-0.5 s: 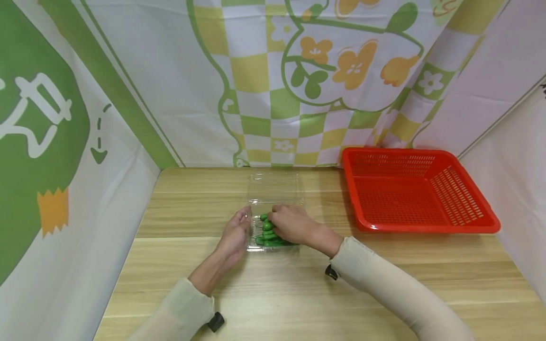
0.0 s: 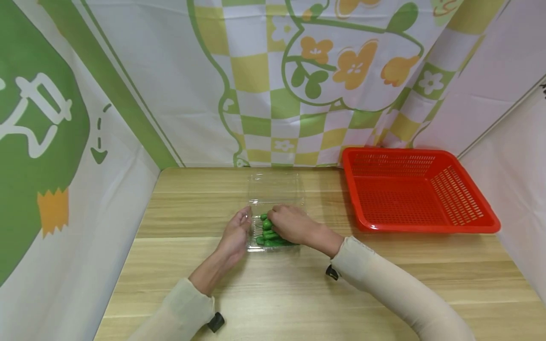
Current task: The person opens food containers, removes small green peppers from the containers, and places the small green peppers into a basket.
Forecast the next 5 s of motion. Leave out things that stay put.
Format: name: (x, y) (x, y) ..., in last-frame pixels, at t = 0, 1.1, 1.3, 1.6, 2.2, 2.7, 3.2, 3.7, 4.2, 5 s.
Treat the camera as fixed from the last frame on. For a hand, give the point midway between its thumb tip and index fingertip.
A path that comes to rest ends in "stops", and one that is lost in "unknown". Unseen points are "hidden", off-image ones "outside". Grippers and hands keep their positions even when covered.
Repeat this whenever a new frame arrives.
small green pepper: (269, 224) (274, 214) (279, 208) (294, 203) (322, 173) (347, 155) (368, 157) (377, 167) (376, 176) (370, 184)
right hand: (266, 222) (270, 216) (275, 211) (282, 201) (309, 172) (335, 155) (357, 156) (364, 160) (363, 174) (356, 179)

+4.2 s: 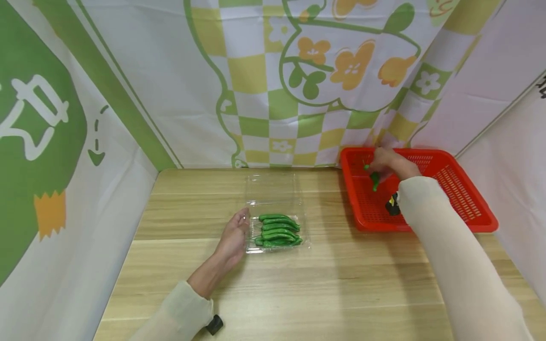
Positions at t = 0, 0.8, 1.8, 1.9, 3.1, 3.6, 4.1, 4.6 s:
small green pepper: (375, 176) (368, 184) (362, 190) stops
right hand: (362, 174) (355, 179) (349, 184) (349, 184) (352, 180) (355, 172) (352, 165) (346, 164)

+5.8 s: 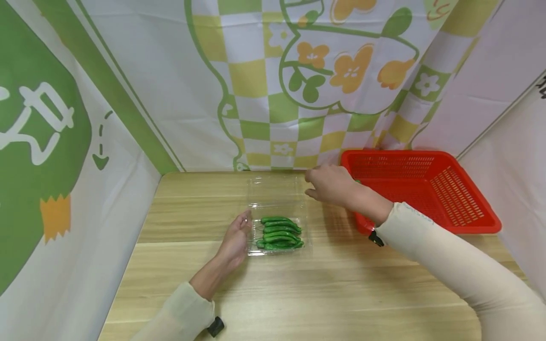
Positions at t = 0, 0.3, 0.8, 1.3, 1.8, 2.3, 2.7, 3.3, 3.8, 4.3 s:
small green pepper: (282, 239) (282, 239) (282, 239) (282, 239) (282, 239) (282, 239) (272, 240) (270, 241) (271, 240) (273, 236)
right hand: (301, 189) (295, 197) (284, 209) (277, 221) (275, 231) (275, 237) (273, 239) stops

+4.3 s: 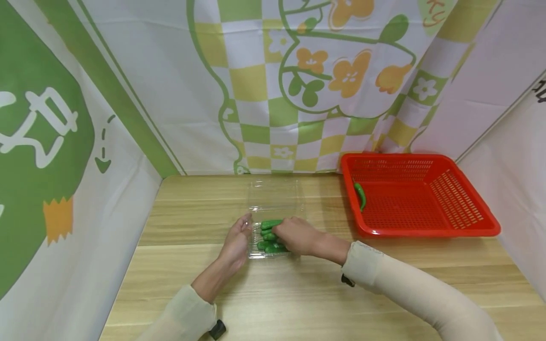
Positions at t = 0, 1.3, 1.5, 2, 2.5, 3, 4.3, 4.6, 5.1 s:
small green pepper: (273, 238) (271, 224) (270, 222) (276, 216) (285, 205) (297, 193) (335, 164) (346, 160) (362, 159)
right hand: (271, 239) (262, 226) (262, 225) (263, 217) (272, 206) (285, 193) (328, 163) (337, 158) (358, 155)

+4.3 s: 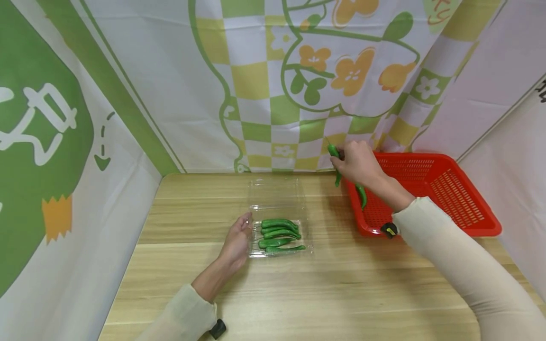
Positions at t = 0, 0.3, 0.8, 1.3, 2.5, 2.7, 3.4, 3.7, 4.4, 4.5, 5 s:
small green pepper: (338, 163) (349, 159) (365, 158) (376, 164) (375, 182) (375, 184) (376, 192) (374, 194) (369, 197) stops
right hand: (330, 162) (339, 157) (359, 154) (368, 161) (364, 178) (364, 179) (364, 185) (362, 187) (360, 188) (360, 187) (359, 181)

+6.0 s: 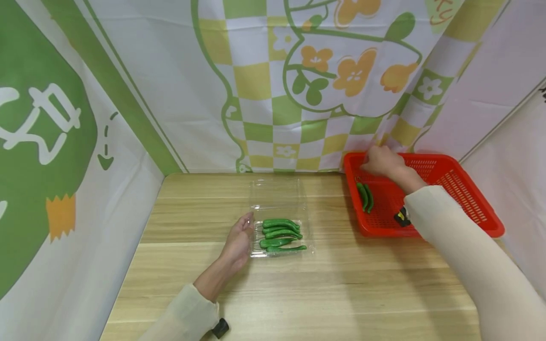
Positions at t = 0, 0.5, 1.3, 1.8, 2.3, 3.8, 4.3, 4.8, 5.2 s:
right hand: (356, 168) (344, 169) (304, 197) (281, 212) (275, 222) (272, 230) stops

